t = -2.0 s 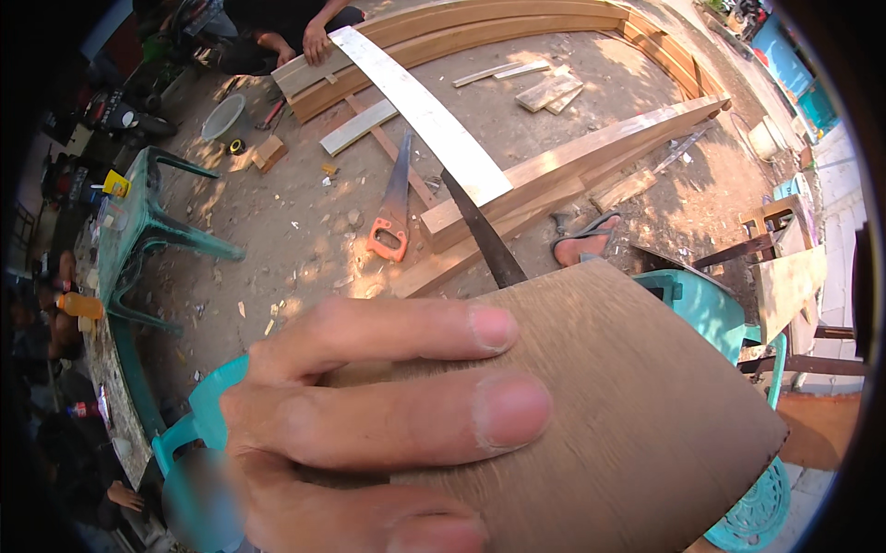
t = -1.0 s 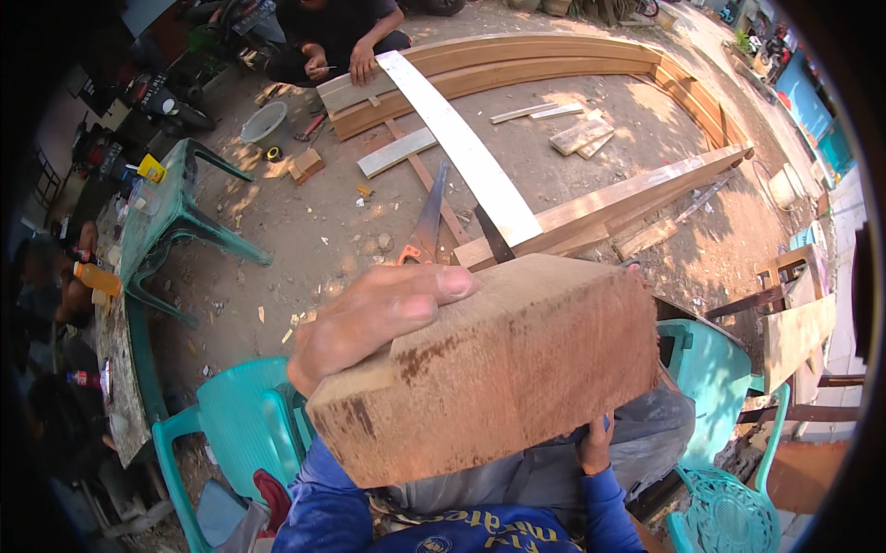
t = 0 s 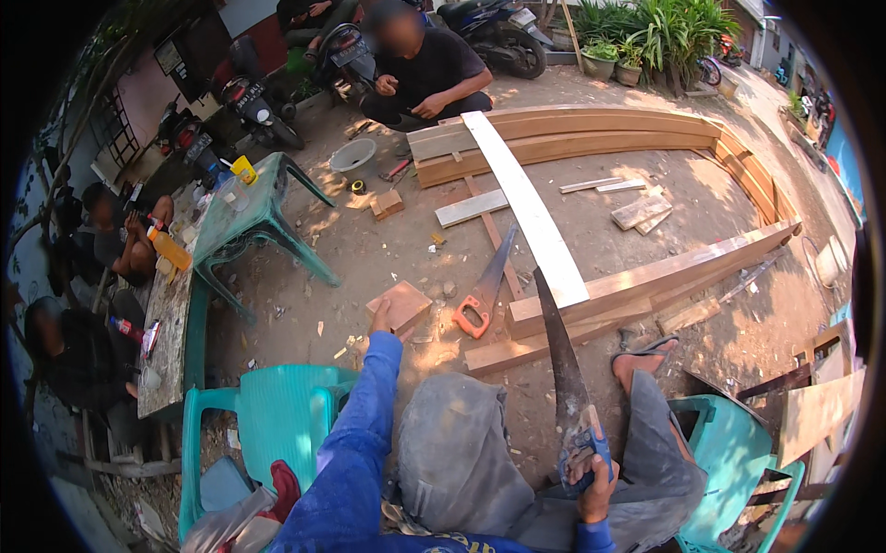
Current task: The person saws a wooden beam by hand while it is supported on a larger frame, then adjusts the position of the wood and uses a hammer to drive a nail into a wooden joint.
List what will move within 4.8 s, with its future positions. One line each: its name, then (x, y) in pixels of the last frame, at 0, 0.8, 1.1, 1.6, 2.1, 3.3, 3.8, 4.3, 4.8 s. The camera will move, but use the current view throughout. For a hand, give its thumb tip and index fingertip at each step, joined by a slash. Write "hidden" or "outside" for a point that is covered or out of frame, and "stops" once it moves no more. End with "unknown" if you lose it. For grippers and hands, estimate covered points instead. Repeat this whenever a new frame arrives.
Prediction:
short reddish-brown wood block: (400, 307) (334, 258) stops
hand saw with blue handle: (569, 380) (598, 380) (706, 423) (772, 416) (657, 370) (623, 371) (640, 374) stops
left hand: (386, 297)/(389, 301) (441, 270)/(422, 244) (533, 331)/(520, 304) (530, 349)/(520, 319) (541, 401)/(539, 374) (539, 381)/(537, 356) (537, 375)/(535, 353) (449, 326)/(447, 322) (458, 335)/(458, 335)
right hand: (598, 455)/(585, 471) (640, 466)/(613, 474) (714, 513)/(691, 509) (767, 501)/(754, 490) (691, 368)/(668, 373) (615, 360)/(639, 360) (569, 270)/(593, 269) (560, 275)/(582, 282) (552, 272)/(575, 277)

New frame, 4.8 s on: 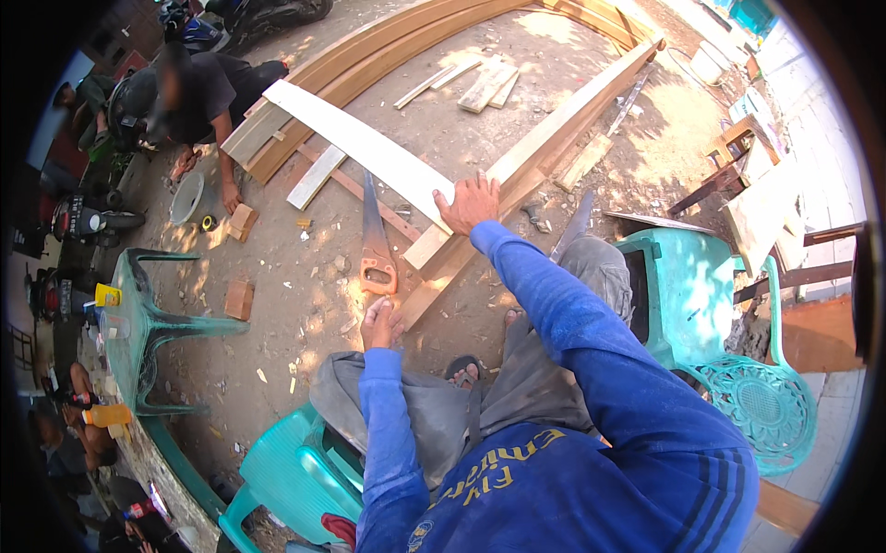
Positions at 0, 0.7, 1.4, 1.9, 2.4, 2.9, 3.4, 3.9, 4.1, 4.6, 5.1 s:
left hand: (385, 301)/(385, 299) (421, 298)/(398, 281) (518, 358)/(499, 336) (533, 383)/(527, 345) (434, 321)/(402, 295) (356, 348)/(329, 347) (365, 342)/(344, 345) (376, 346)/(352, 333) stops
right hand: (436, 194)/(462, 184) (535, 202)/(553, 171) (601, 290)/(608, 259) (607, 304)/(613, 269) (580, 288)/(580, 254) (539, 235)/(535, 212) (545, 237)/(545, 217) stops

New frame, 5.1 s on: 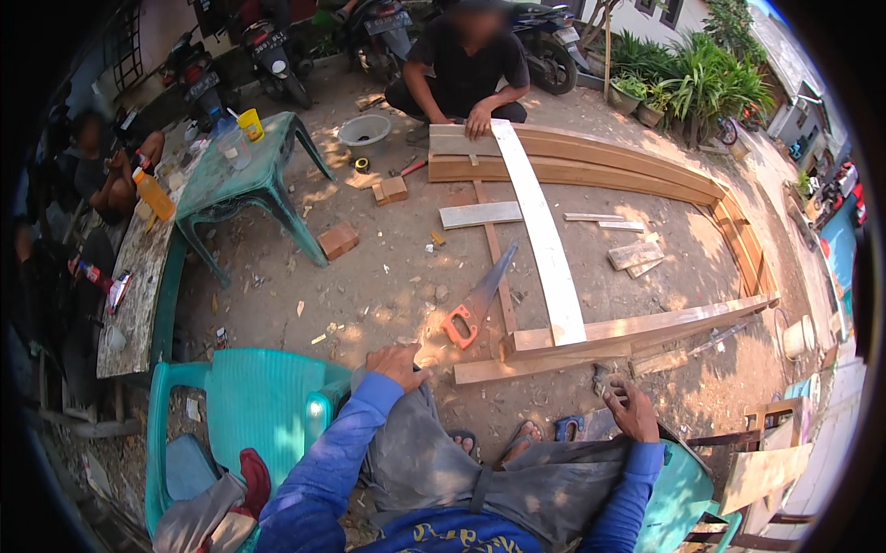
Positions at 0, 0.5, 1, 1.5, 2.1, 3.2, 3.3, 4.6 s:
left hand: (428, 375)/(416, 347) (429, 336)/(407, 292) (464, 375)/(466, 355) (509, 372)/(504, 353) (522, 370)/(518, 342) (377, 316)/(365, 288) (370, 320)/(359, 291) (325, 445)/(324, 419)

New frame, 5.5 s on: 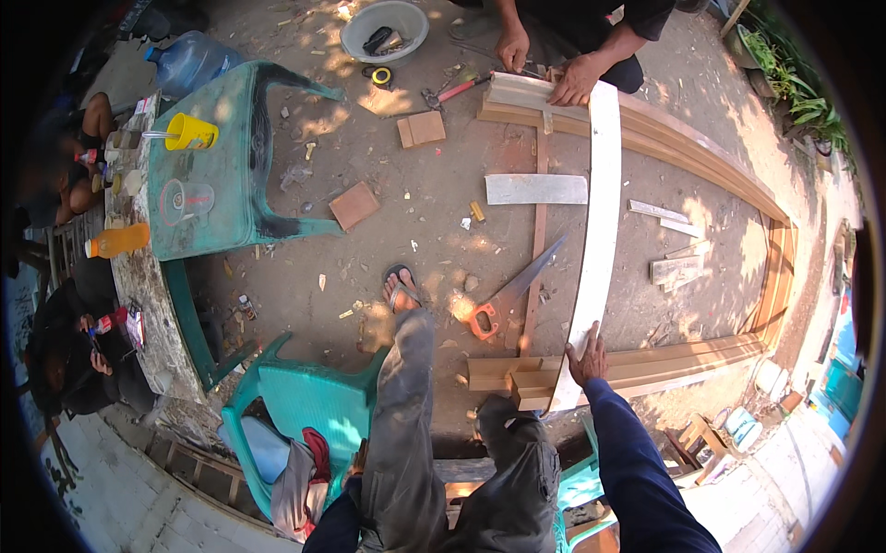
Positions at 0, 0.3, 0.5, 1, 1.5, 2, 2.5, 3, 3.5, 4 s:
hammer with red and black handle: (458, 88) (458, 88) (458, 88) (458, 88) (458, 88) (458, 88) (468, 86) (463, 89) (440, 88) (515, 169)
left hand: (374, 445)/(373, 434) (348, 447)/(344, 436) (346, 490)/(335, 466) (353, 462)/(339, 455) (278, 449)/(278, 451) (396, 75)/(389, 88) (450, 111)/(442, 107) (443, 106)/(441, 103) (411, 112)/(417, 116) (464, 80)/(464, 76)
right hand: (566, 346)/(596, 320) (543, 363)/(570, 339) (533, 365)/(553, 340) (521, 440)/(522, 417) (544, 448)/(546, 438) (511, 186)/(523, 191) (538, 199)/(554, 194) (532, 192)/(542, 177) (467, 111)/(452, 76) (536, 190)/(552, 188)

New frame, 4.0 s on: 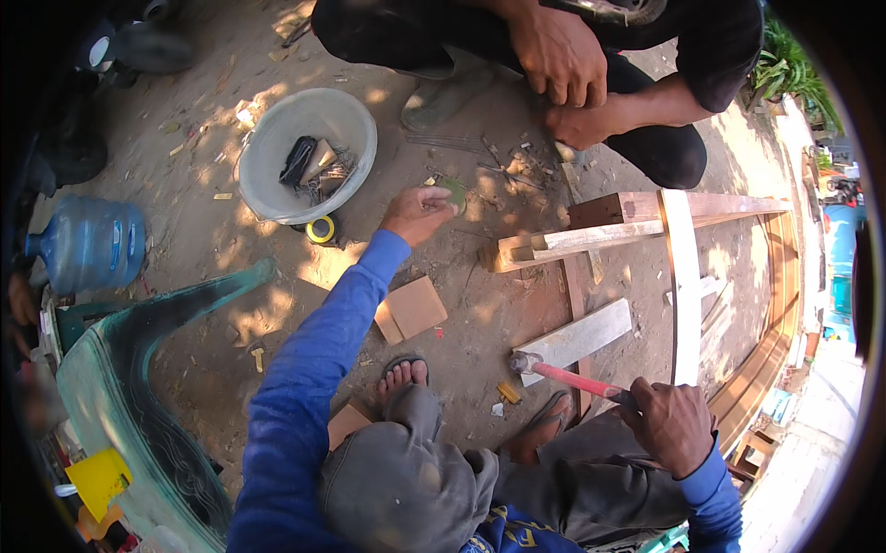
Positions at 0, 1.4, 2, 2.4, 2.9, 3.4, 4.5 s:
hammer with red and black handle: (588, 384) (602, 397) (599, 388) stops
long steel nail: hidden (514, 225) (535, 225) (541, 228) (543, 229) (533, 219) (538, 228)
left hand: (459, 210)/(452, 196) (475, 225)/(472, 220) (500, 230)/(498, 228) (520, 240)/(515, 233) (502, 236)/(500, 234) (507, 226)/(501, 223) (509, 235)/(501, 232)
right hand: (623, 413)/(643, 404) (617, 420)/(634, 408) (613, 411)/(628, 399) stops

